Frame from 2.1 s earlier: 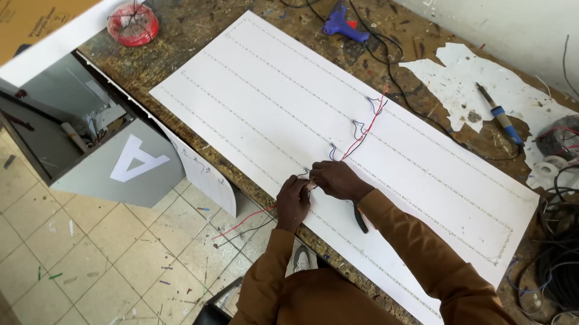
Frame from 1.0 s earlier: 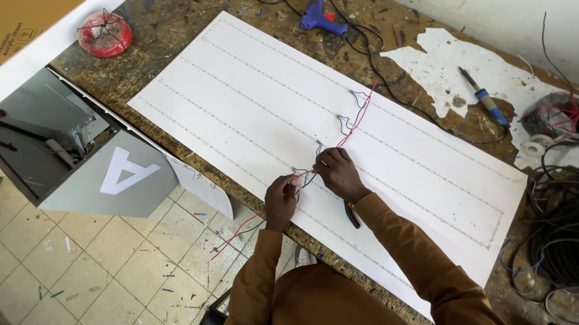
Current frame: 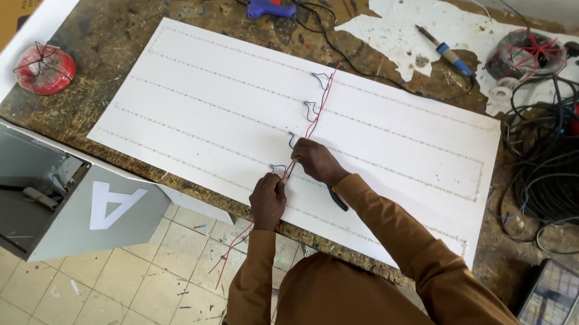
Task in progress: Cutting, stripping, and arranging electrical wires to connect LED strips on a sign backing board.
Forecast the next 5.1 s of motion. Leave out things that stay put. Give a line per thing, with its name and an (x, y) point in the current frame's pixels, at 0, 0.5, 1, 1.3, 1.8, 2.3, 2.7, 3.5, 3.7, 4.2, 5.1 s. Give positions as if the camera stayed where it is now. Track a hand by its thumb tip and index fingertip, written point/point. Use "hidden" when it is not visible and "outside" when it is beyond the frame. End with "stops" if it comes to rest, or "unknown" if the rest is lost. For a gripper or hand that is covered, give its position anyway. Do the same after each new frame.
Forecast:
pliers with orange and black handles: (337, 198) (337, 198) (337, 198) (337, 198) (337, 198) (337, 198) (337, 198) (354, 206) (365, 216) (262, 199) (259, 196)
left hand: (282, 178)/(282, 188) (279, 174)/(280, 188) (285, 175)/(283, 187) (273, 190)/(268, 176) (278, 192)/(278, 199) (275, 203)/(273, 221) (254, 226)/(255, 226) (265, 224)/(265, 220) (254, 214)/(258, 213) (254, 206)/(261, 208) (263, 211)/(268, 208)
right hand: (295, 157)/(291, 156) (300, 144)/(299, 142) (298, 142)/(301, 145) (304, 141)/(304, 143) (305, 139)/(306, 142) (307, 140)/(306, 144) (305, 136)/(304, 138) (346, 191)/(344, 176) (358, 203)/(341, 177) (274, 200)/(277, 185) (279, 200)/(279, 184)

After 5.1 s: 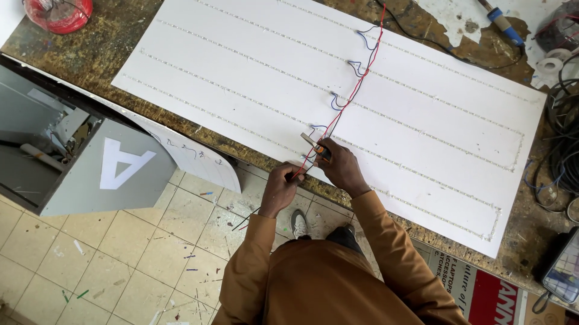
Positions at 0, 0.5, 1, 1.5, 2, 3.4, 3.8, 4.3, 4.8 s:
pliers with orange and black handles: (319, 149) (324, 154) (319, 157) (313, 161) (324, 158) (311, 177) (318, 176) (319, 180) (321, 194)
red and black wire pair: (334, 124) (335, 122) (333, 123) (330, 126) (332, 128) (334, 134) (335, 135) (334, 135) (334, 141)
left hand: (302, 171)/(306, 169) (302, 167)/(308, 163) (303, 170)/(309, 168) (302, 175)/(307, 173) (288, 179)/(293, 173) (259, 220)/(243, 204) (277, 212)/(275, 202) (274, 210)/(283, 198) (264, 228)/(278, 218)
right hand: (318, 161)/(319, 145) (319, 161)/(319, 148) (315, 163)/(315, 149) (317, 163)/(312, 152) (320, 162)/(319, 151) (299, 183)/(299, 170) (301, 182)/(303, 168) (300, 184)/(300, 171) (310, 195)/(301, 184)

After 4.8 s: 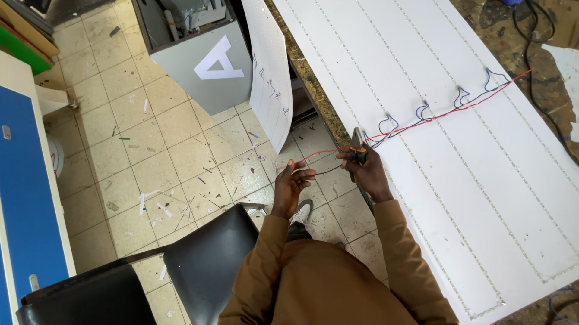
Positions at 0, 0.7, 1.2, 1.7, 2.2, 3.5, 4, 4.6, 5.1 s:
pliers with orange and black handles: (358, 150) (328, 139) (328, 136) (324, 134) (394, 155) (413, 182) (409, 179) (414, 177) (418, 180)
red and black wire pair: (395, 133) (397, 132) (395, 132) (396, 128) (397, 133) (398, 130) (401, 126) (393, 112) (396, 121)
left hand: (290, 161)/(304, 163) (294, 152)/(304, 146) (290, 139)/(300, 140) (285, 133)/(294, 135) (326, 157)/(332, 143) (354, 149)/(359, 137) (388, 127)/(391, 123) (373, 106)/(380, 104) (379, 118)/(385, 118)
right hand: (344, 161)/(343, 149) (319, 147)/(321, 132) (319, 141)/(322, 132) (314, 138)/(322, 129) (380, 154)/(386, 148) (401, 181)/(403, 174) (400, 178)/(404, 172) (402, 174)/(407, 170) (405, 176)/(411, 174)

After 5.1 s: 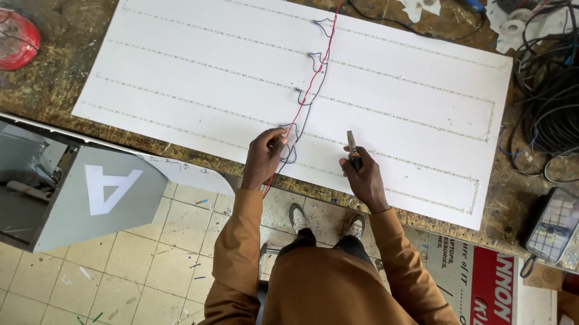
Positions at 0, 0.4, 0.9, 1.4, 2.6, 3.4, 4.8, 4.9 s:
pliers with orange and black handles: (354, 153) (360, 155) (394, 156) (415, 161) (362, 152) (364, 153) (320, 180) (316, 183)
left hand: (282, 136)/(286, 130) (285, 154)/(285, 143) (355, 168)/(348, 142) (359, 164)/(347, 141) (291, 153)/(286, 146) (270, 151)/(273, 143) (300, 211)/(297, 189) (301, 211)/(296, 189)
right hand: (343, 160)/(345, 152) (346, 160)/(345, 153) (395, 169)/(395, 158) (407, 173)/(413, 165) (359, 162)/(366, 150) (362, 161)/(369, 150) (315, 190)/(307, 173) (311, 195)/(305, 182)

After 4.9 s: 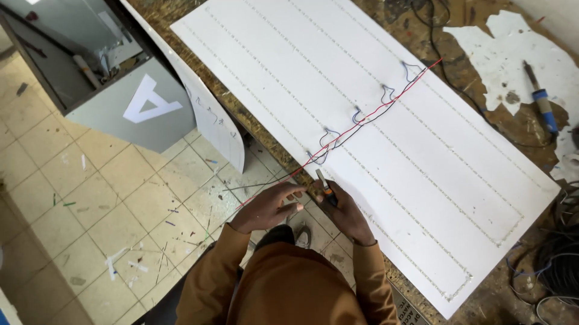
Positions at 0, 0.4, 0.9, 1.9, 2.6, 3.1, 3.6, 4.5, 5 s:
pliers with orange and black handles: (327, 190) (278, 151) (271, 95) (271, 95) hidden hidden hidden (283, 112) (280, 118)
white LED strip board with short loose leads: (211, 113) (211, 113) (211, 113) (175, 78) (238, 47) (264, 49) (342, 19) (365, 73) (362, 80)
left hand: (302, 204)/(307, 185) (253, 161)/(261, 149) (179, 106)/(186, 102) (219, 147)/(228, 152) (239, 144)/(240, 134) (245, 140)/(252, 139) (264, 112)/(263, 95) (283, 120)/(288, 94) (277, 123)/(283, 110)
right hand: (316, 198)/(317, 186) (264, 158)/(266, 148) (247, 98)/(258, 80) (199, 79)/(208, 105) (292, 121)/(304, 109) (363, 116)/(382, 104) (440, 153)/(438, 135) (388, 178)/(392, 170) (373, 180)/(380, 178)

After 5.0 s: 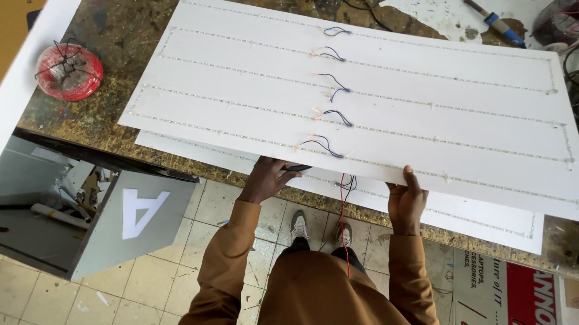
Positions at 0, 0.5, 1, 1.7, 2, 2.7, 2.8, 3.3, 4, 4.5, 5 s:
pliers with orange and black handles: (295, 168) (297, 194) (301, 158) (354, 169) (368, 167) (374, 167) (375, 168) (363, 174) (371, 173) stops
white LED strip board with short loose leads: (348, 93) (346, 102) (339, 103) (339, 103) (337, 102) (342, 98) (343, 98) (339, 104) stops
left hand: (297, 175)/(292, 158) (296, 198)/(298, 190) (296, 155)/(300, 150) (337, 180)/(345, 164) (331, 185)/(337, 173) (333, 178)/(334, 173) (332, 179)/(334, 176) (334, 185)/(329, 181) (334, 184)/(330, 181) (326, 185)/(323, 159) (325, 177)/(327, 171)
right hand: (408, 173)/(410, 166) (392, 179)/(394, 178) (372, 200)/(360, 207) (336, 177)/(334, 175) (350, 170)/(353, 166) (359, 175)/(358, 171) (358, 175)/(357, 173) (350, 182)/(355, 172) (358, 183)/(358, 175) (360, 181)/(358, 180) (362, 180)/(364, 170)

